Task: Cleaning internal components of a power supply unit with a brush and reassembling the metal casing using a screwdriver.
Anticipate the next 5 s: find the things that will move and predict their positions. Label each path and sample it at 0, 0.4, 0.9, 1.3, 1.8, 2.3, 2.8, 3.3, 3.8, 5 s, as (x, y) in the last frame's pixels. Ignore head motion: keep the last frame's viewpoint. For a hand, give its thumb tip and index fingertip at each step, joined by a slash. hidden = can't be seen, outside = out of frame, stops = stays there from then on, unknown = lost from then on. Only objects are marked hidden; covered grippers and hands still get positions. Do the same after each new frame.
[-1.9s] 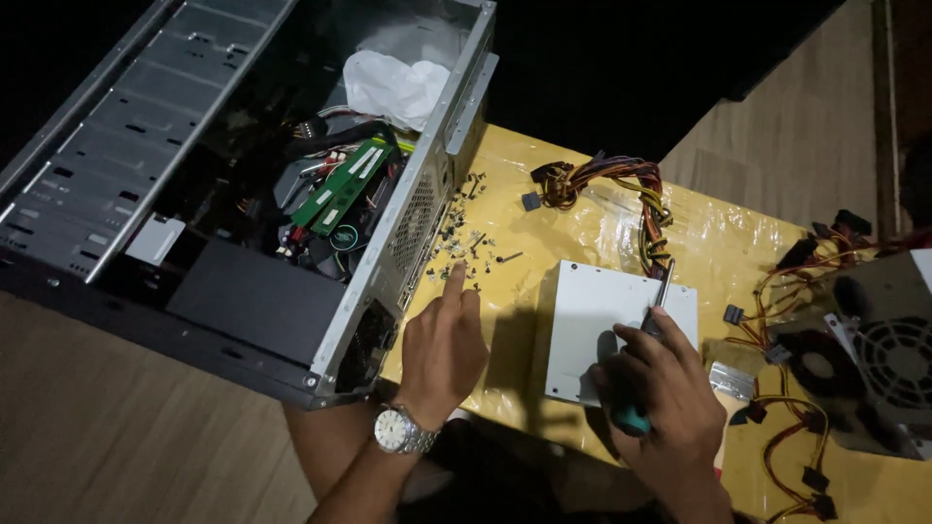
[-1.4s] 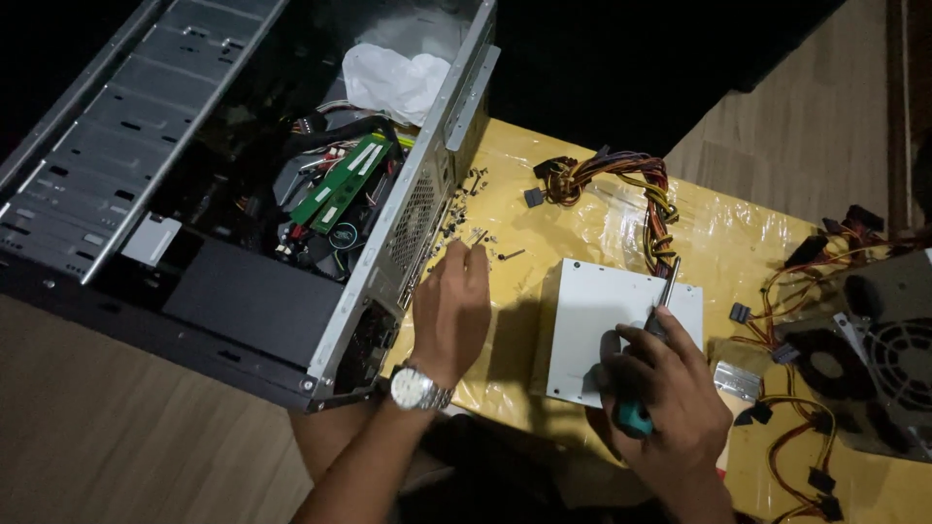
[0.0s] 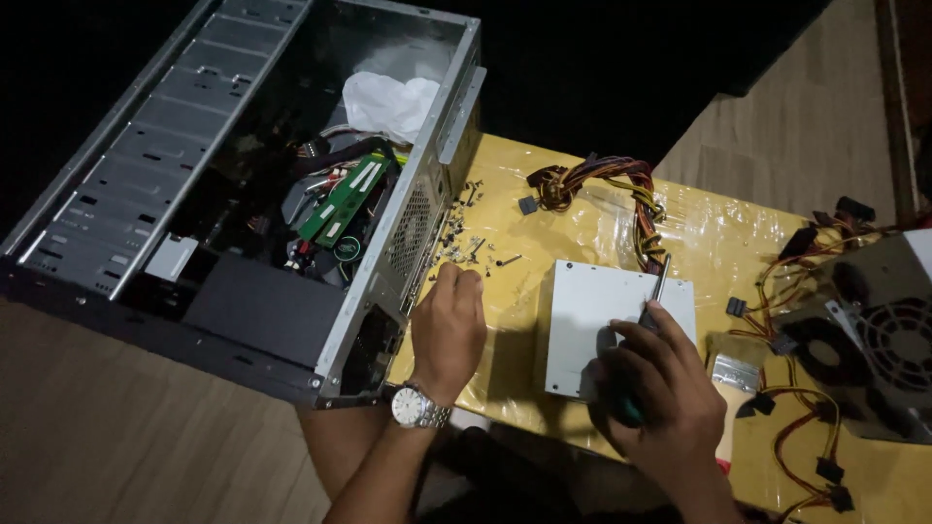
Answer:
green-handled screwdriver: (642, 352) (641, 348) (639, 346) (641, 345) (638, 345) (644, 348) (647, 347) (795, 449) (815, 456) (931, 432)
small dark screw: hidden hidden hidden hidden hidden hidden (510, 216) (553, 326) (581, 366) (626, 366)
left hand: (473, 282)/(477, 282) (466, 276)/(469, 254) (463, 270)/(472, 264) (481, 249)/(487, 243) (466, 241)/(461, 211) (476, 227)/(477, 207) (515, 221)/(520, 210) (551, 333)/(548, 324) (582, 381)/(578, 370) (596, 375)/(617, 364)
right hand: (591, 387)/(606, 357) (585, 385)/(606, 352) (590, 383)/(605, 350) (585, 386)/(602, 350) (590, 394)/(605, 353) (596, 383)/(602, 352) (599, 366)/(607, 353) outside/(783, 374) (839, 464)/outside outside

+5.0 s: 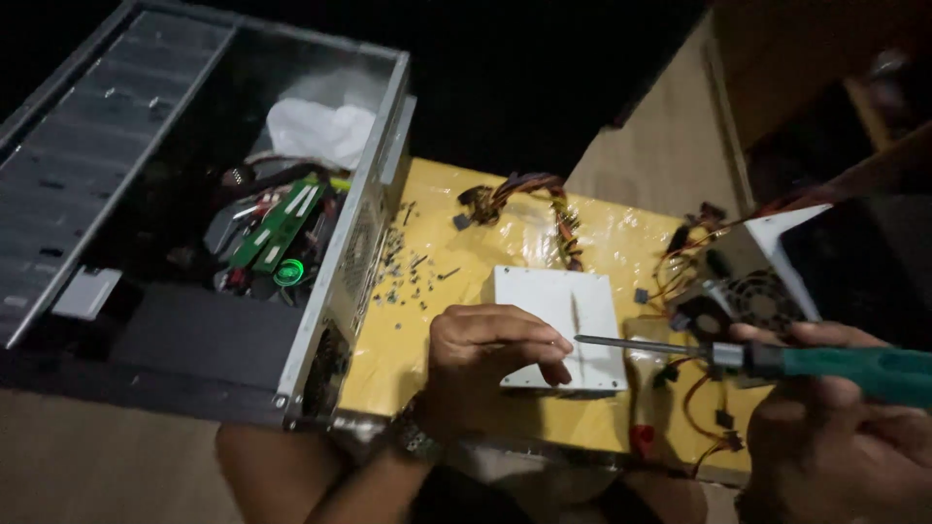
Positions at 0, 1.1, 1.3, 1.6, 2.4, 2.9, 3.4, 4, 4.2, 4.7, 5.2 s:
green-handled screwdriver: (779, 361) (827, 382) (793, 352) (758, 339) (600, 350) (580, 328) (561, 336) (554, 342) (551, 343) (568, 338) (558, 347)
small dark screw: (566, 342) (596, 342) (590, 336) (571, 338) (508, 380) hidden hidden hidden hidden hidden hidden
left hand: (544, 353)/(559, 342) (615, 368)/(617, 352) (612, 360)/(609, 339) (593, 374)/(583, 312) (497, 402)/(503, 372) (526, 365)/(537, 351) (518, 374)/(557, 336) (544, 367)/(568, 336) (538, 366)/(567, 337) (533, 378)/(567, 335) (542, 379)/(569, 349)
right hand: (826, 370)/(797, 356) (859, 402)/outside (838, 373)/outside (811, 346)/outside (619, 356)/(675, 296) (606, 328)/(632, 259) (571, 345)/(597, 271) (564, 352)/(576, 274) (557, 353)/(571, 273) (557, 355)/(582, 288) (565, 367)/(580, 305)

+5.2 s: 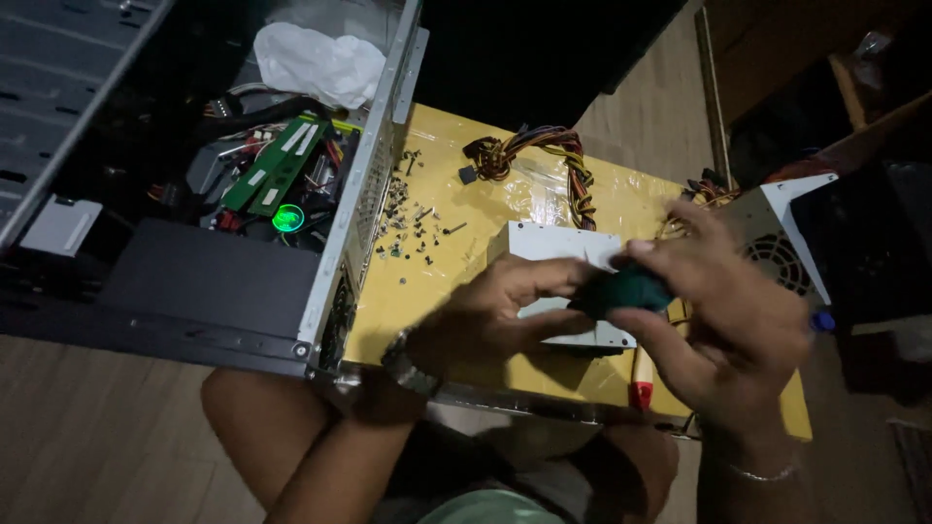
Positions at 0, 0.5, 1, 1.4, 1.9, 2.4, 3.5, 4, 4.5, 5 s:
green-handled screwdriver: (600, 298) (587, 302) (580, 306) (591, 300) (638, 277) (668, 281) (679, 327) stops
wooden paintbrush with red tip: (642, 364) (642, 364) (642, 364) (642, 364) (642, 364) (642, 364) hidden (764, 421) (686, 293) (504, 221)
small dark screw: hidden hidden (518, 338) (516, 337) (558, 307) (576, 305) (567, 323) stops
left hand: (584, 330)/(606, 302) (597, 347)/(620, 292) (527, 379)/(514, 235) (523, 344)/(543, 208) (583, 344)/(606, 201) (587, 342)/(609, 203) (601, 364)/(595, 233) (679, 389)/(678, 331) (599, 336)/(564, 248) (480, 351)/(461, 295)
right hand: (611, 319)/(636, 254) (593, 319)/(632, 255) (597, 317)/(638, 241) (611, 315)/(653, 245) (696, 293)/(735, 235) (743, 300)/(796, 259) (682, 425)/(712, 388) (684, 372)/(682, 344) (639, 282)/(621, 268) (494, 246)/(500, 261)

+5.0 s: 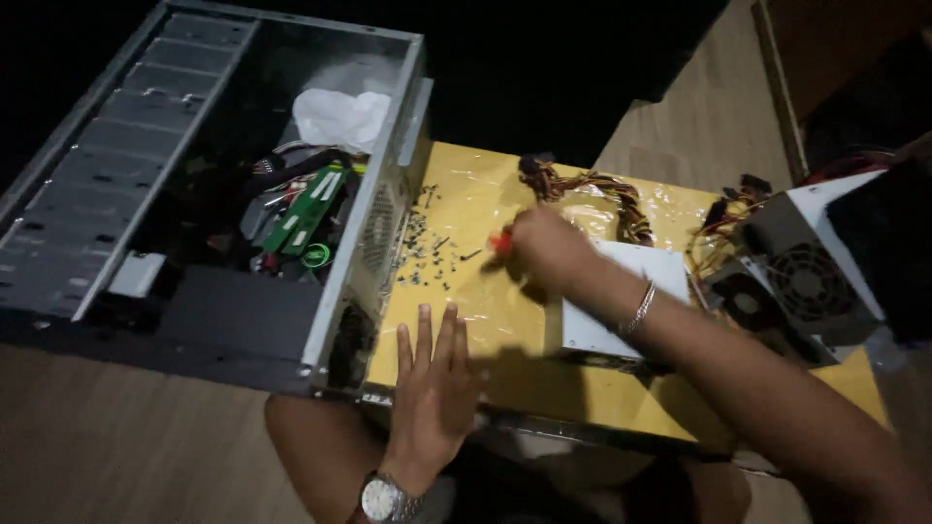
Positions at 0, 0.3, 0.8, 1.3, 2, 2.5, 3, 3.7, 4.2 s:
wooden paintbrush with red tip: (507, 247) (486, 347) (568, 415) (579, 484) (509, 463) (642, 491) outside outside (652, 403)
black power supply unit: (888, 240) (888, 240) (888, 240) (888, 240) (888, 240) (888, 240) (888, 240) (845, 81) (602, 265)
left hand: (490, 373)/(468, 320) (442, 342)/(445, 295) (492, 290)/(451, 239) (502, 207)/(454, 171) (587, 310)/(580, 246) (615, 373)/(669, 259) (888, 338)/(873, 171) outside (632, 243)/(601, 169)
right hand: (502, 271)/(508, 285) (480, 339)/(471, 342) (546, 439)/(533, 381) (586, 502)/(559, 439) (500, 436)/(498, 417) (689, 444)/(700, 466) outside outside (674, 405)/(651, 355)

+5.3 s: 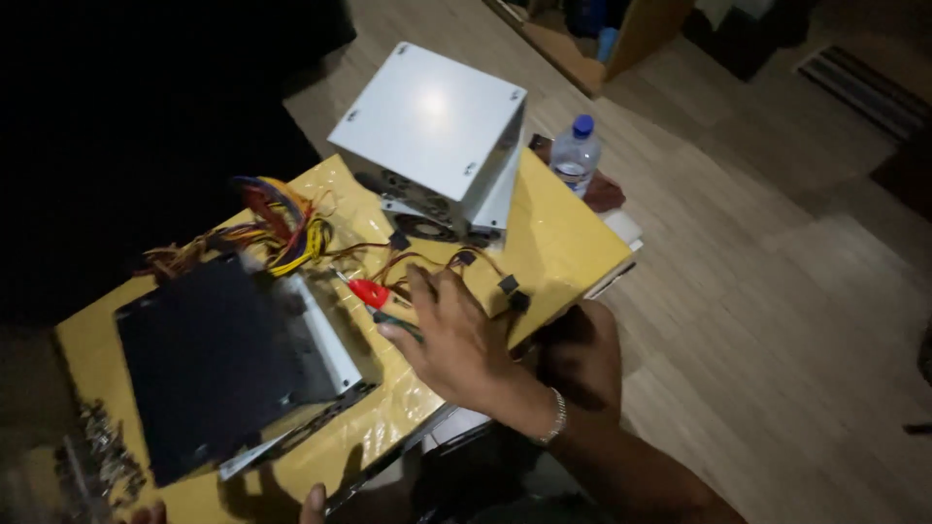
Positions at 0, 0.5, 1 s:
wooden paintbrush with red tip: (408, 323) (414, 302) (414, 302)
right hand: (384, 335)/(409, 273) (432, 402)/(415, 380) (403, 490)/(380, 471)

